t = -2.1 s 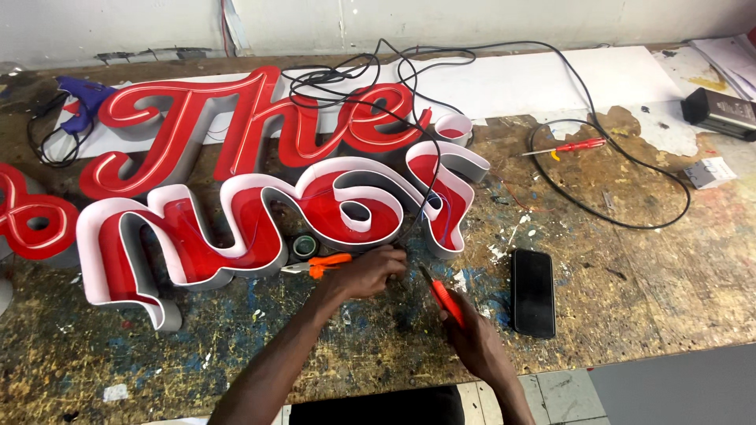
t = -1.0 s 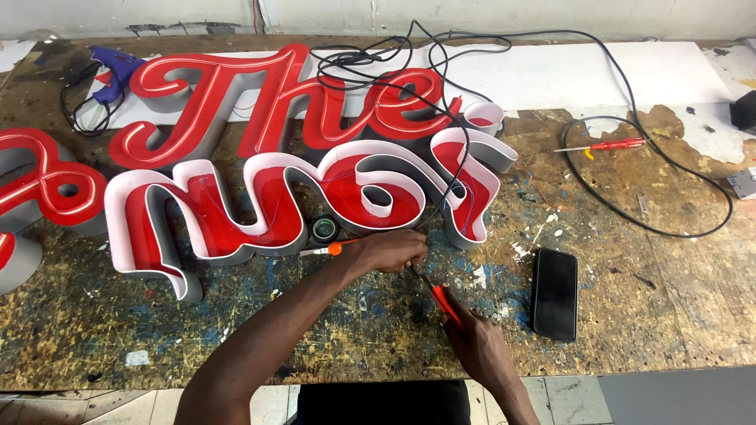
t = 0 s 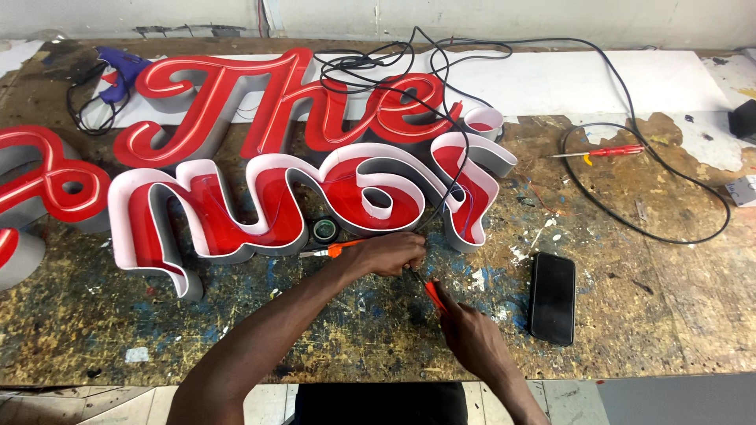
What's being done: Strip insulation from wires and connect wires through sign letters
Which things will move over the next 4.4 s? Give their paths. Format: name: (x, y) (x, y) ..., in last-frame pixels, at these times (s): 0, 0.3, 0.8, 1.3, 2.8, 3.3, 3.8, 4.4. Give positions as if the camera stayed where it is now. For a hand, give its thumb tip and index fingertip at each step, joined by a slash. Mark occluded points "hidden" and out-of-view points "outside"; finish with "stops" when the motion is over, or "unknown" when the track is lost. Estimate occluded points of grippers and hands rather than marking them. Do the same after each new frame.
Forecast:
orange utility knife: (436, 296) (437, 296) (439, 303) (460, 311) (433, 263) (433, 272) (453, 305) (450, 300)
left hand: (398, 264)/(408, 266) (401, 265)/(409, 267) (401, 265)/(409, 266) (403, 265)/(418, 262) (391, 270)/(406, 276) (393, 282)/(398, 279) stops
right hand: (442, 316)/(439, 278) (445, 317)/(438, 279) (447, 324)/(442, 285) (460, 330)/(465, 290) (430, 283)/(443, 247) (427, 290)/(430, 260) (454, 316)/(437, 288) (457, 311)/(436, 285)

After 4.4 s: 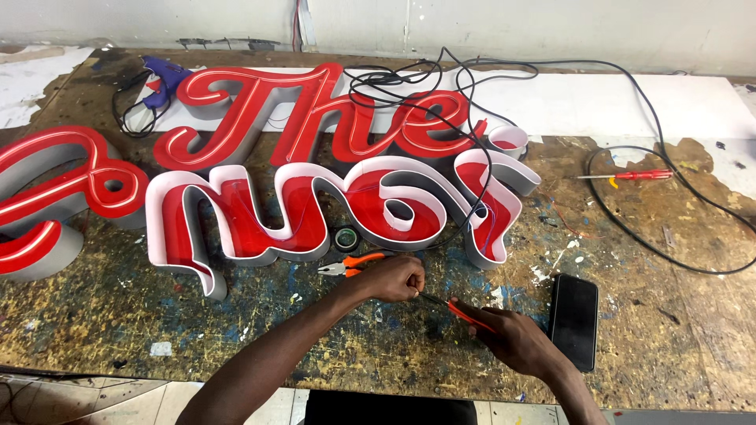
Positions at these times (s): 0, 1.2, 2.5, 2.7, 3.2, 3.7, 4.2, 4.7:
orange utility knife: (468, 316) (468, 331) (463, 320) (466, 322) (475, 337) (454, 305) (473, 342) (473, 342)
left hand: (414, 293)/(416, 294) (415, 293)/(417, 296) (412, 292)/(419, 297) (411, 291)/(420, 297) (411, 294)/(416, 299) (407, 291)/(417, 294) (413, 263)/(419, 268) (420, 258)/(427, 261)
right hand: (474, 328)/(454, 300) (477, 330)/(449, 305) (478, 337)/(453, 312) (482, 337)/(454, 312) (491, 351)/(472, 316) (452, 318)/(455, 292) (444, 269)/(437, 267) (436, 261)/(436, 252)

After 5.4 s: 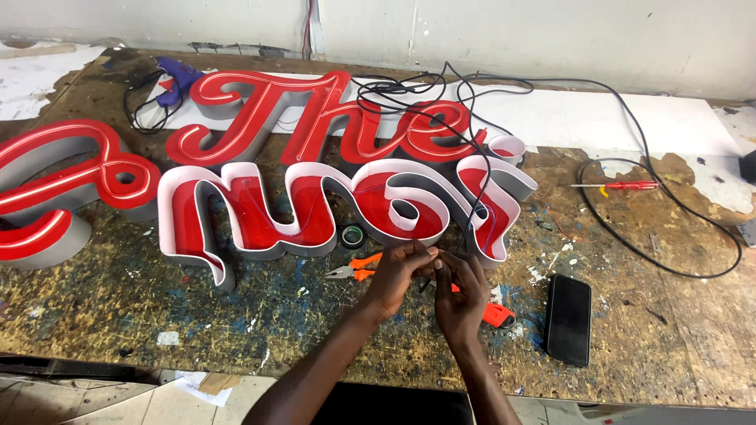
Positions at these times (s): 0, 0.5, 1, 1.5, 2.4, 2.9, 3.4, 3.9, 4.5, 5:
orange utility knife: (491, 313) (491, 313) (491, 313) (491, 313) (491, 313) (491, 313) (491, 313) (491, 313) (491, 313) (462, 300)
left hand: (437, 246)/(436, 260) (425, 249)/(432, 261) (424, 253)/(432, 256) (445, 256)/(442, 258) (411, 226)/(415, 234) (423, 237)/(428, 243) (438, 263)/(449, 251) (424, 249)/(434, 244) (423, 243)/(427, 240) (428, 256)/(432, 234)
right hand: (441, 259)/(436, 250) (440, 261)/(437, 255) (431, 257)/(423, 260) (447, 257)/(431, 265) (422, 249)/(407, 271) (434, 263)/(417, 264) (433, 263)/(419, 266) (429, 267)/(416, 273) (426, 264)/(413, 272) (448, 298)/(453, 282)

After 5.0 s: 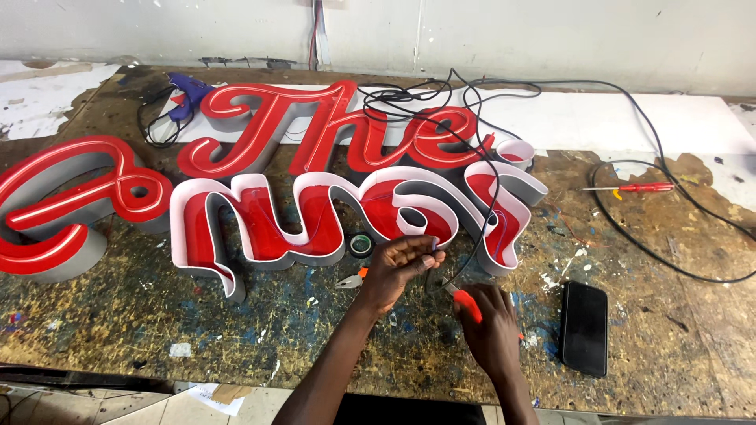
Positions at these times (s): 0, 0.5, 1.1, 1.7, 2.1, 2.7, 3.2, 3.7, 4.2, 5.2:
orange utility knife: (470, 307) (514, 278) (515, 290) stops
orange-handled pliers: (359, 277) (359, 277) (384, 302) (438, 285) (445, 286) (439, 293) (429, 295) (396, 237) (417, 241) (450, 251)
left hand: (434, 263)/(437, 240) (399, 224)/(392, 192) (412, 251)/(414, 236) (413, 239)/(423, 241) (408, 245)/(422, 248) (402, 254)/(419, 257) (410, 256)/(413, 253) (385, 179)/(389, 182) (389, 145)/(395, 147) (431, 138)/(432, 145)
right hand: (456, 305)/(461, 289) (475, 295)/(463, 282) (392, 311)/(384, 292) (435, 296)/(432, 278) (442, 298)/(443, 275) (436, 303)/(437, 277) (421, 303)/(421, 276) (397, 256)/(399, 227) (413, 267)/(414, 231) (441, 261)/(439, 237)

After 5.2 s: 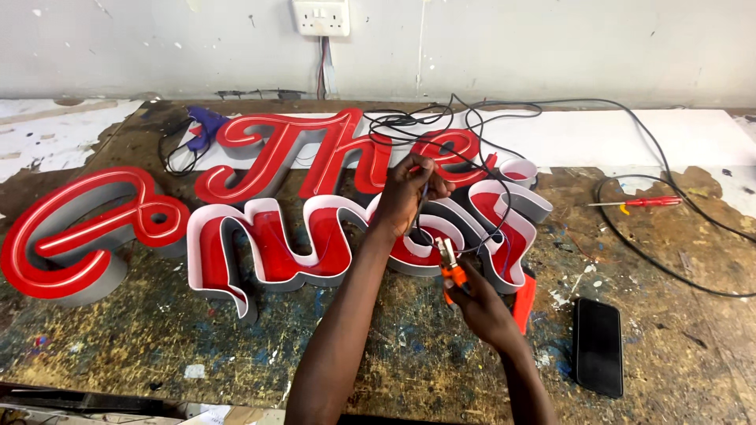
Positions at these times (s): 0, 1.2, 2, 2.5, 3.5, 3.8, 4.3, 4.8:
orange-handled pliers: (452, 273) (460, 300) (436, 270) (423, 278) (485, 270) (488, 266) (455, 282) (466, 277)
long black cable: (509, 195) (510, 194) (508, 198) (492, 194) (499, 188) (499, 190) stops
left hand: (431, 164)/(432, 170) (472, 243)/(474, 245) (427, 214)/(438, 213) (372, 162)/(369, 164) (437, 254)/(446, 260) (446, 261)/(451, 269) (441, 249)/(439, 241) (424, 259)/(443, 242)
right hand: (445, 282)/(444, 258) (455, 305)/(448, 307) (425, 284)/(433, 261) (430, 304)/(420, 288) (464, 271)/(466, 253) (461, 265)/(472, 258) (435, 292)/(436, 265) (443, 284)/(449, 262)

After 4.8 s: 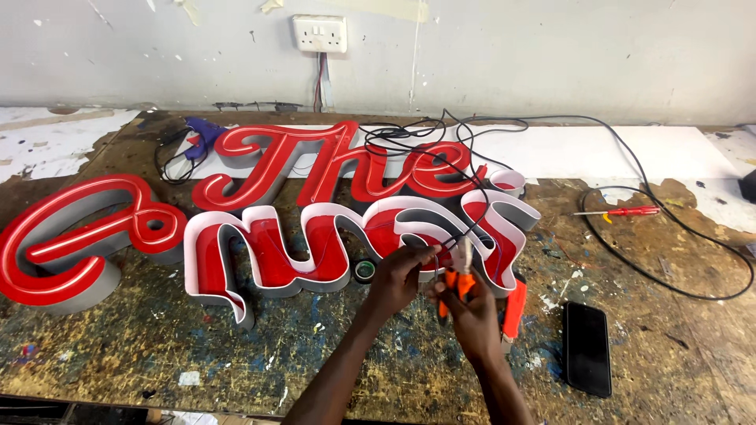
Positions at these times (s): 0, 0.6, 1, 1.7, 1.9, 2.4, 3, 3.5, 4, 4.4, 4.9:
orange-handled pliers: (458, 279) (453, 278) (453, 281) (430, 271) (415, 255) (425, 253) (442, 251) (465, 214) (480, 182) (509, 193) (509, 213)
long black cable: (488, 201) (486, 203) (484, 203) (477, 198) (480, 194) (447, 200) (446, 194) (446, 188) stops
left hand: (418, 263)/(436, 246) (424, 253)/(438, 242) (422, 258)/(428, 251) (408, 217)/(409, 216) (397, 191)/(401, 192) (395, 207)/(407, 197) (429, 216)/(446, 218) (452, 228)/(467, 233) (452, 262)/(458, 264) (421, 264)/(430, 270) (427, 230)/(427, 200)
right hand: (437, 286)/(442, 265) (444, 286)/(447, 266) (446, 288)/(451, 261) (416, 285)/(416, 264) (402, 274)/(409, 248) (411, 265)/(407, 242) (429, 253)/(432, 243) (464, 230)/(468, 224) (489, 200)/(486, 193) (516, 208)/(514, 208) (497, 228)/(497, 223)

